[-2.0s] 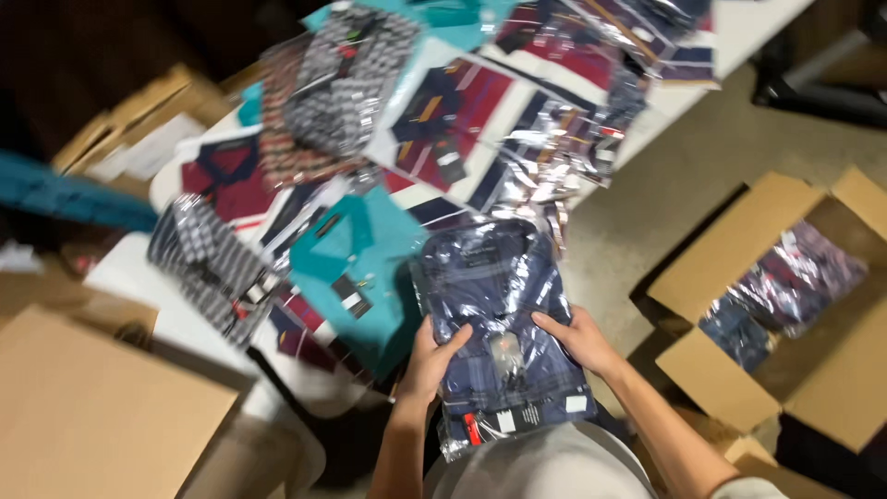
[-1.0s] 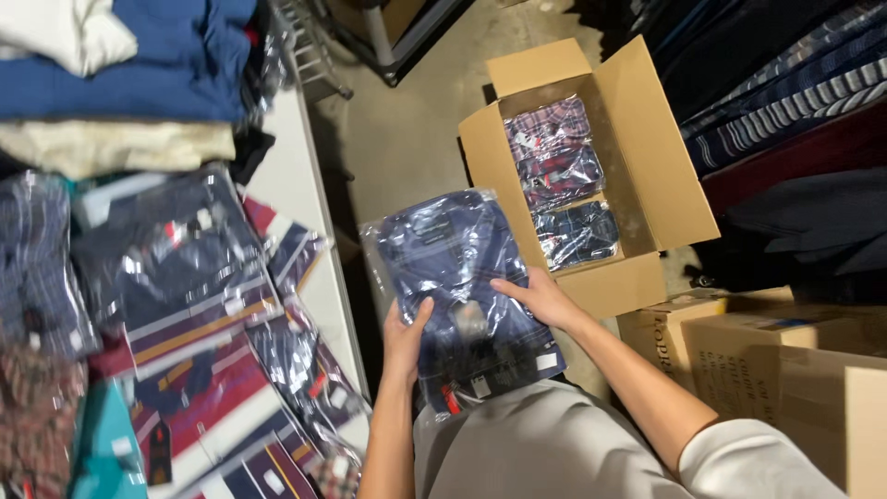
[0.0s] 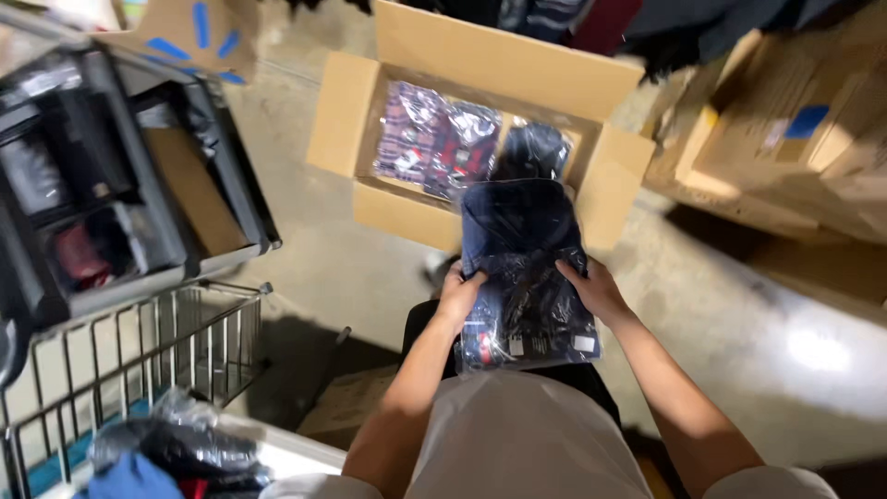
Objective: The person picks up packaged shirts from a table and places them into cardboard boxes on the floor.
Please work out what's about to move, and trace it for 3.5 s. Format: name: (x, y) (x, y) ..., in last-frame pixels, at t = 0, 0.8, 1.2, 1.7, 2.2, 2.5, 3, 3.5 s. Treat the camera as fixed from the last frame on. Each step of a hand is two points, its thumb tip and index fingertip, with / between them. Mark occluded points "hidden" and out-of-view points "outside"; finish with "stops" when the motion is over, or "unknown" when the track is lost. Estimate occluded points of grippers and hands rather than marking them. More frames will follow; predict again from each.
navy plaid shirt in plastic bag: (527, 273) (531, 165) stops
left hand: (493, 271)/(486, 266) (511, 176)/(502, 165) (515, 180)/(499, 170) (500, 207)/(500, 203) (486, 244)/(491, 245) (518, 260)/(524, 263) (508, 385)/(513, 382) (458, 443)/(460, 441)
right hand: (553, 252)/(561, 260) (547, 186)/(553, 188) (551, 193)/(557, 196) (520, 230)/(521, 233) (495, 274)/(494, 268) (492, 329)/(500, 316) (461, 417)/(467, 408) outside

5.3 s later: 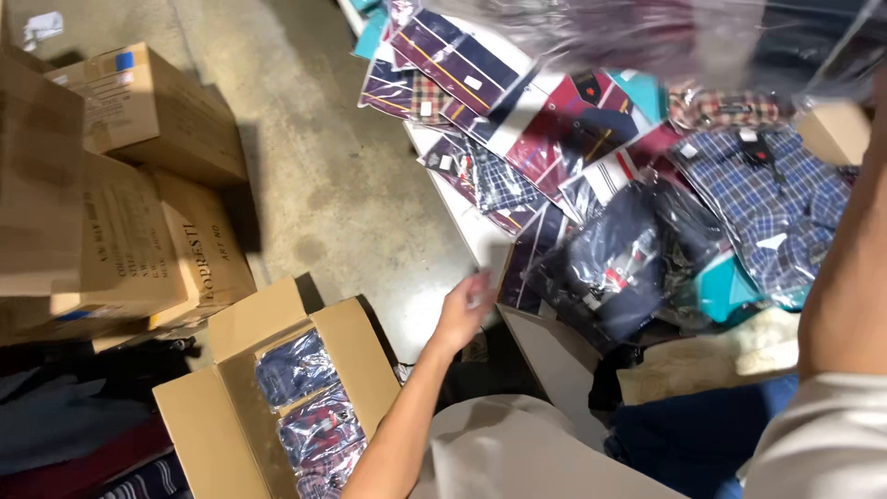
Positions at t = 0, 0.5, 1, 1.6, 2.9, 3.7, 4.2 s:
red, white and navy striped polo in bag: hidden (404, 231) (324, 215) (141, 93) outside outside outside
left hand: (496, 291)/(486, 271) (360, 266)/(328, 249) (233, 296)/(235, 274) (63, 178)/(81, 175) outside outside outside

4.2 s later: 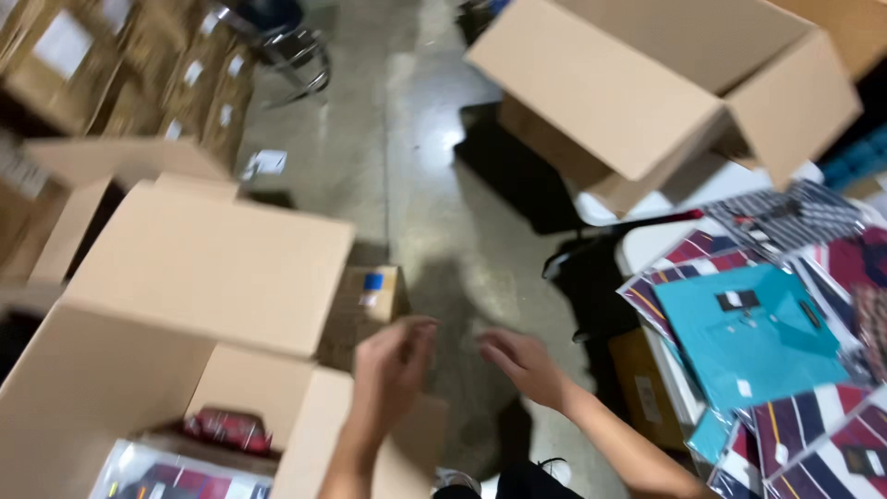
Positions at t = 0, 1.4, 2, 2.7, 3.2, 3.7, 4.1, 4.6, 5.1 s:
teal polo in plastic bag: (748, 337) (762, 343) (772, 352) (843, 321) (645, 116) (569, 56) (592, 47) (612, 35) (606, 71)
left hand: (425, 336)/(433, 330) (718, 291)/(700, 283) (743, 319)/(704, 315) (753, 299)/(726, 302) (561, 142)/(539, 154) (496, 89)/(477, 103) (527, 48)/(511, 61) (550, 6)/(537, 15) (561, 78)/(555, 77)
right hand: (486, 356)/(476, 349) (765, 411)/(765, 423) (802, 402)/(787, 415) (861, 403)/(842, 406) (706, 171)/(698, 186) (629, 101)/(624, 118) (625, 110)/(620, 126) (625, 115)/(634, 126) (635, 83)/(638, 93)

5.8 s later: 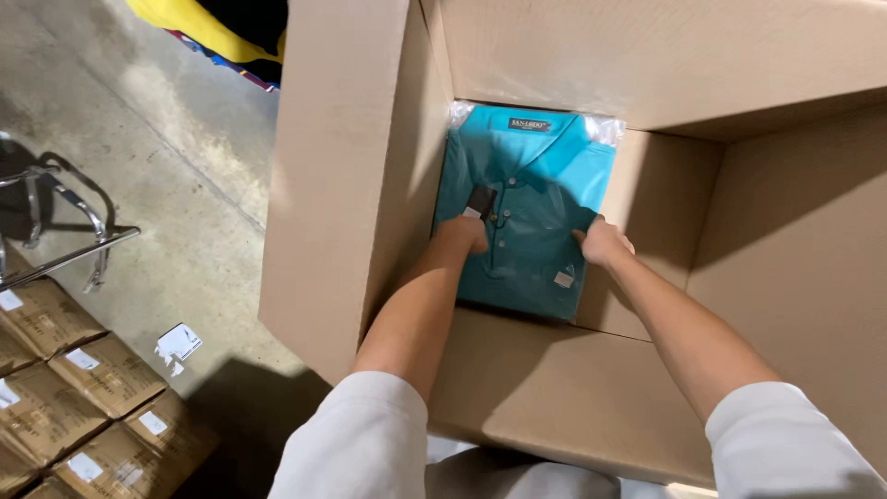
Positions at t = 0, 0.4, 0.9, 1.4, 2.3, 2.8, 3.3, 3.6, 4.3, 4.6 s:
teal polo in plastic bag: (524, 211) (517, 208) (563, 232) (563, 232) (563, 232) (563, 232) (563, 232) (563, 232) (563, 232) hidden
left hand: (477, 245)/(469, 237) (542, 215)/(536, 208) (800, 332)/(781, 301) outside (856, 452)/(843, 447) outside/(886, 413) (886, 430)/(865, 415) outside outside outside
right hand: (572, 232)/(596, 226) (576, 240)/(580, 233) outside/(877, 418) outside outside outside outside outside outside outside

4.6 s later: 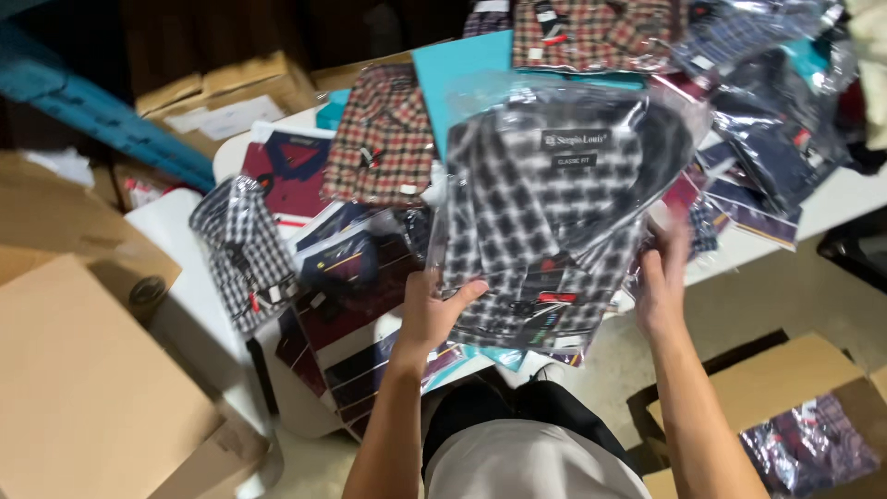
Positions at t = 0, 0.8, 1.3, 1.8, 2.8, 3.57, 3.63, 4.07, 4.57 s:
black and white checked shirt in bag: (554, 215) outside outside outside outside (726, 483) (721, 479) (753, 491) (753, 491)
left hand: (494, 284)/(476, 287) (808, 371)/(781, 339) outside/(884, 286) outside (867, 468)/(861, 459) (732, 457)/(734, 457) (729, 451)/(731, 452) (786, 446)/(773, 438) (883, 454)/(862, 447)
right hand: (648, 249)/(660, 207) outside outside outside outside (688, 476)/(679, 476) (681, 473)/(671, 473) (729, 449)/(707, 453) (841, 420)/(829, 422)

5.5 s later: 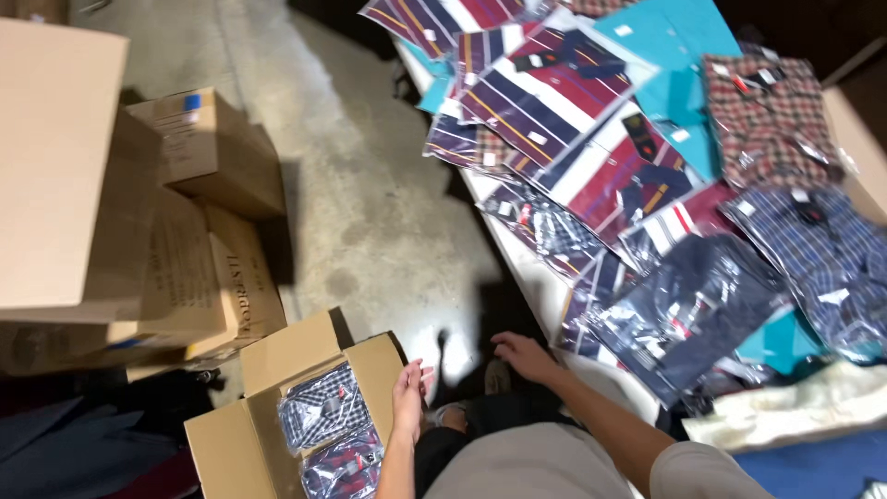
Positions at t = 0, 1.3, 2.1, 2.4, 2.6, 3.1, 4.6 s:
red, white and navy striped polo in bag: (554, 86) (536, 53) outside outside outside outside outside
left hand: (416, 366)/(422, 360) (360, 203)/(368, 202) (184, 72)/(194, 78) outside outside outside outside/(29, 16)
right hand: (497, 347)/(491, 341) (576, 96)/(582, 106) (337, 30)/(341, 30) (127, 31)/(130, 34) outside outside (150, 14)/(158, 21)

